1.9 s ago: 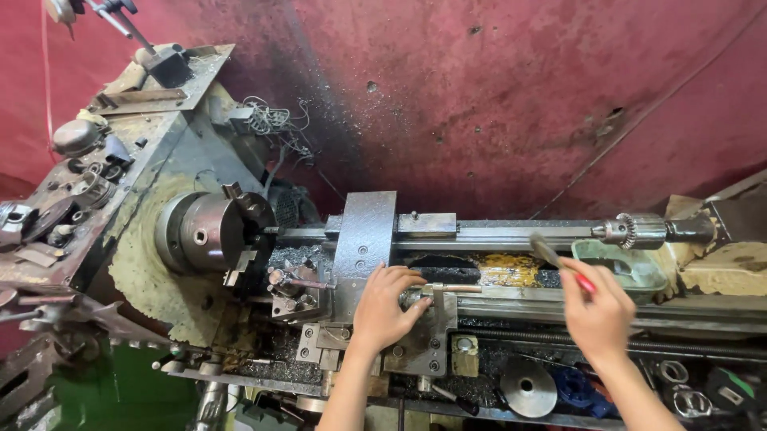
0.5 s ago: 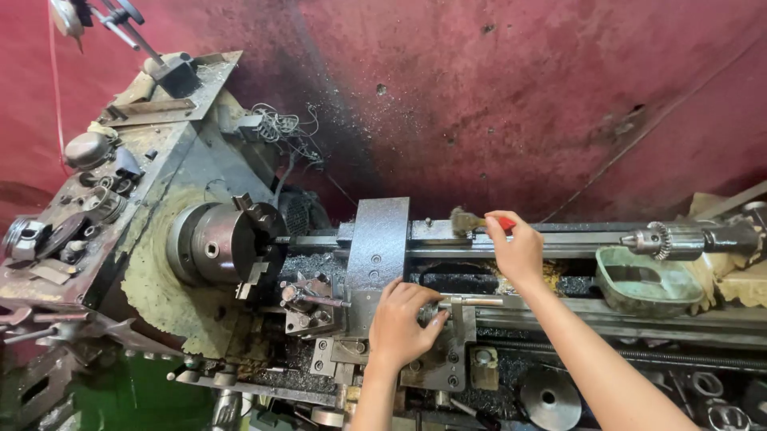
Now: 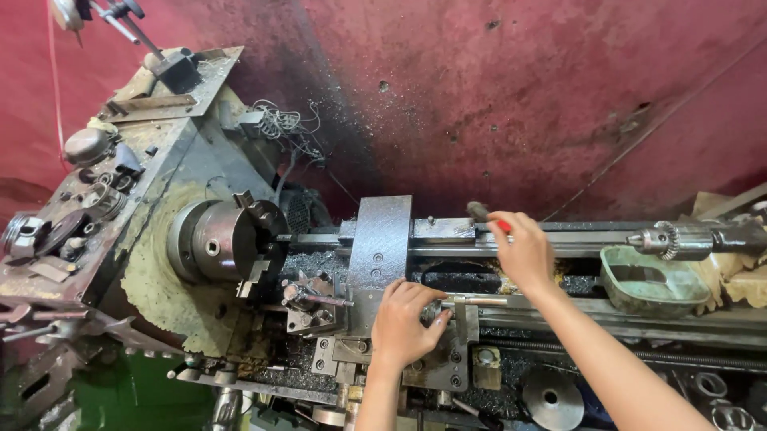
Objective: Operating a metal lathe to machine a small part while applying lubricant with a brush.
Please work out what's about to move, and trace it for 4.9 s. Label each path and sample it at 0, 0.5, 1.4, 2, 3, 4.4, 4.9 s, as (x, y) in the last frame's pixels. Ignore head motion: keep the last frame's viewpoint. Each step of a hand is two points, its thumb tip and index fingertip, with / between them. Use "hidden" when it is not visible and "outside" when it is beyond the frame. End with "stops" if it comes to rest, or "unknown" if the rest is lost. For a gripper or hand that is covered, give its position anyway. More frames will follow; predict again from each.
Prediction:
red-handled brush: (489, 219) (453, 238) (458, 227) (441, 229) (445, 223) (574, 240) (542, 243)
right hand: (492, 224)/(489, 219) (457, 247)/(453, 242) (462, 230)/(457, 228) (446, 234)/(441, 229) (451, 222)/(447, 221) (579, 237)/(577, 242) (546, 242)/(544, 244)

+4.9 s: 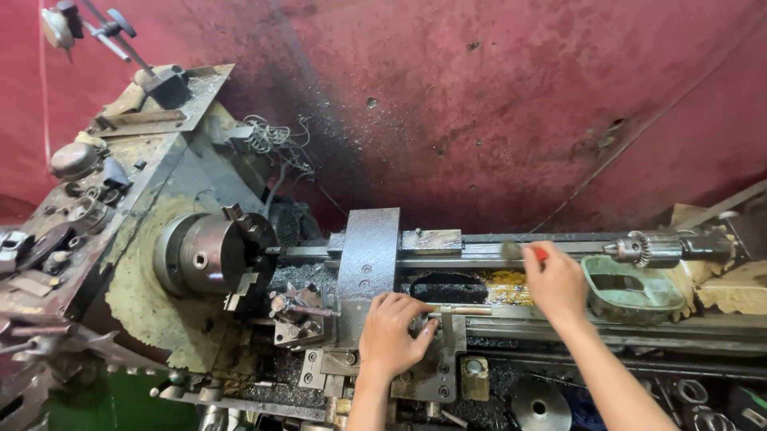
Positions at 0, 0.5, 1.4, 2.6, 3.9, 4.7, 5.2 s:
red-handled brush: (525, 253) (526, 255) (489, 298) (532, 323) (517, 327) (511, 324) (570, 313)
right hand: (528, 251)/(527, 254) (528, 257)/(525, 253) (495, 291)/(491, 292) (534, 327)/(534, 320) (520, 336)/(517, 325) (517, 327)/(510, 321) (575, 308)/(574, 310)

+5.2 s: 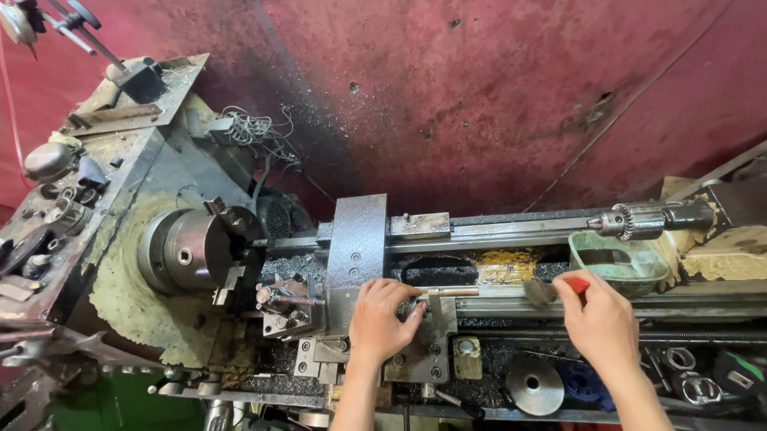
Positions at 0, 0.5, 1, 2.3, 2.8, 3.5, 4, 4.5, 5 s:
red-handled brush: (556, 290) (477, 285) (461, 279) (517, 307) (547, 308) (508, 303) (492, 289) (465, 288) (501, 293)
right hand: (561, 284)/(561, 286) (483, 280)/(481, 280) (468, 268)/(464, 274) (518, 312)/(518, 303) (553, 308)/(551, 304) (514, 307)/(507, 300) (502, 296)/(495, 291) (477, 291)/(469, 284) (502, 295)/(495, 289)

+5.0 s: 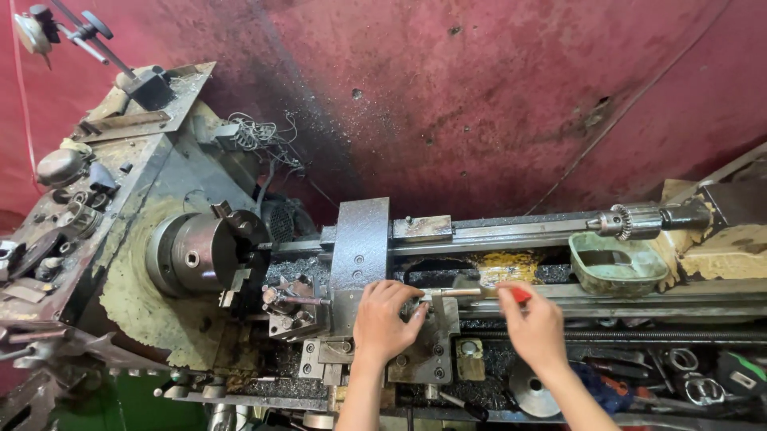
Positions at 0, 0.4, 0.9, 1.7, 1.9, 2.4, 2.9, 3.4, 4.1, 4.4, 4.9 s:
red-handled brush: (501, 293) (545, 284) (531, 291) (507, 284) (479, 284) (504, 280) (546, 278) (548, 287) (517, 305) (494, 315) (483, 316)
right hand: (502, 295)/(495, 290) (556, 281)/(551, 270) (531, 284)/(539, 297) (512, 282)/(513, 283) (480, 282)/(478, 282) (511, 272)/(509, 279) (553, 269)/(556, 275) (556, 279)/(559, 283) (525, 297)/(520, 300) (508, 309)/(508, 307) (488, 314)/(488, 311)

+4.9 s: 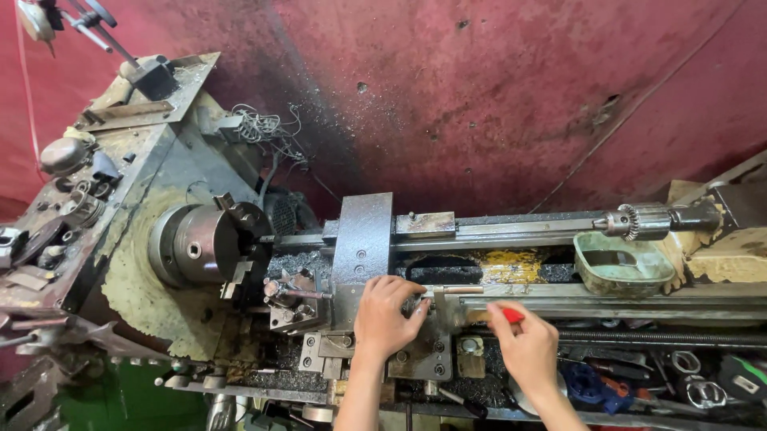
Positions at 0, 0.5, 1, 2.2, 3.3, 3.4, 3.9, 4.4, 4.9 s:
red-handled brush: (485, 314) (476, 310) (475, 306) (497, 285) (512, 293) (522, 291) (556, 296) (516, 298) (557, 293)
right hand: (491, 312)/(490, 309) (484, 308)/(483, 307) (479, 304)/(476, 299) (508, 283)/(507, 280) (512, 291)/(510, 288) (531, 287)/(531, 287) (554, 301)/(559, 293) (520, 296)/(514, 293) (557, 296)/(560, 292)

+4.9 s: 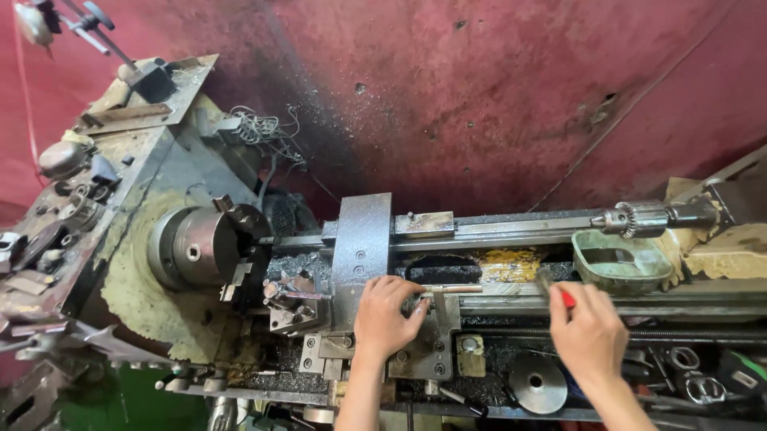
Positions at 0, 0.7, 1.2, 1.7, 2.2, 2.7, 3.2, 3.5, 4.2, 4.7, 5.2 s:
red-handled brush: (555, 290) (541, 291) (509, 295) (560, 292) (511, 293) (558, 297) (560, 298) (515, 288) (580, 299) (504, 281) (503, 279)
right hand: (555, 293)/(557, 288) (548, 291)/(546, 287) (513, 297)/(511, 289) (562, 296)/(563, 288) (517, 295)/(516, 287) (563, 299)/(563, 291) (560, 297)/(561, 294) (520, 292)/(519, 284) (581, 303)/(584, 294) (510, 281)/(505, 279) (501, 279)/(497, 277)

